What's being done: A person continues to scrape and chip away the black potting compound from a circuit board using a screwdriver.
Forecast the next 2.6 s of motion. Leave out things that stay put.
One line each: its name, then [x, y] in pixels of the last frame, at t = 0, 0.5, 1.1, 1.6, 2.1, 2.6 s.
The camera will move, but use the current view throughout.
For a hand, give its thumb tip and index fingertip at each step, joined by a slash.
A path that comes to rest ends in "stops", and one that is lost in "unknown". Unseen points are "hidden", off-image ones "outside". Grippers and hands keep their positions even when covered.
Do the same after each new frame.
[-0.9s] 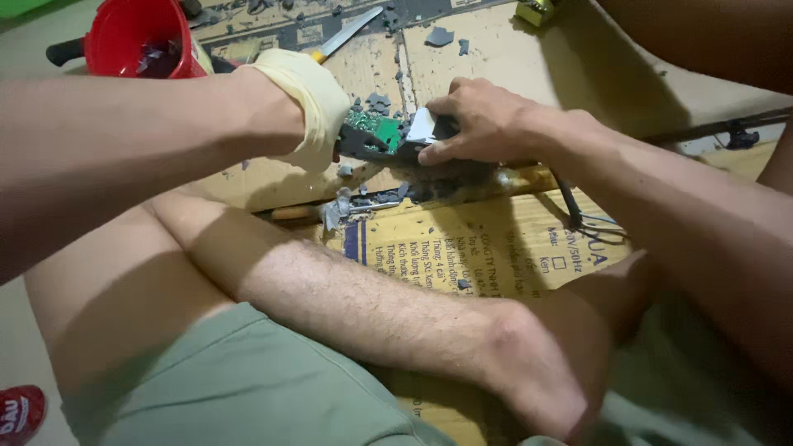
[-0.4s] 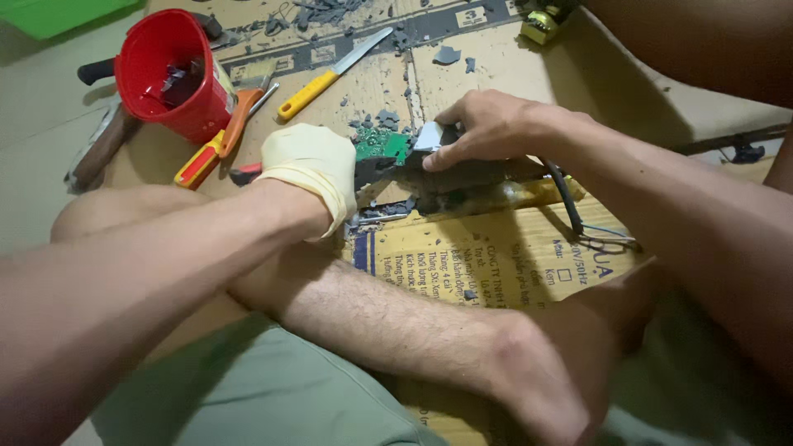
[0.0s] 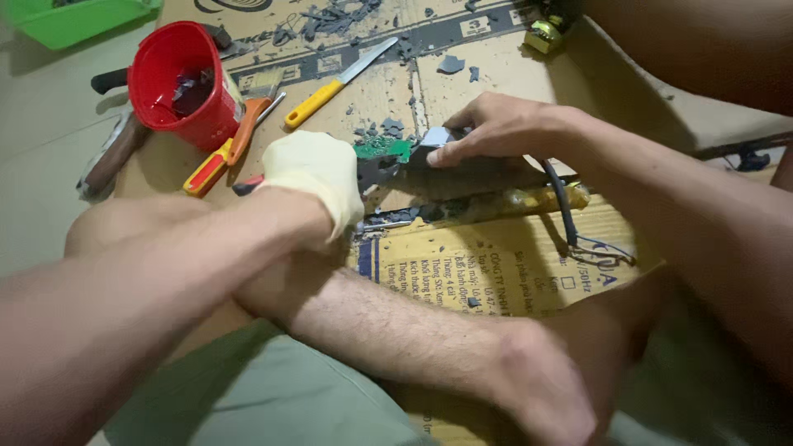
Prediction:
green circuit board in black potting with cable: [421, 151] [449, 116] [440, 126] [438, 133] [422, 160] [424, 162]
pliers with red and black handles: [364, 173] [306, 139] [269, 171] stops
screwdriver with orange-brown handle: [367, 224] [367, 224] [330, 232] [326, 214] [335, 180] [350, 182]
left hand: [346, 183]/[335, 177] [304, 156]/[281, 138] [349, 229]/[324, 216] [349, 213]/[347, 203] [344, 176]/[360, 160] [354, 180]/[374, 183]
right hand: [433, 153]/[450, 134] [444, 137]/[472, 125] [450, 86]/[475, 132] [454, 124]/[464, 119] [436, 187]/[441, 145] [419, 187]/[441, 146]

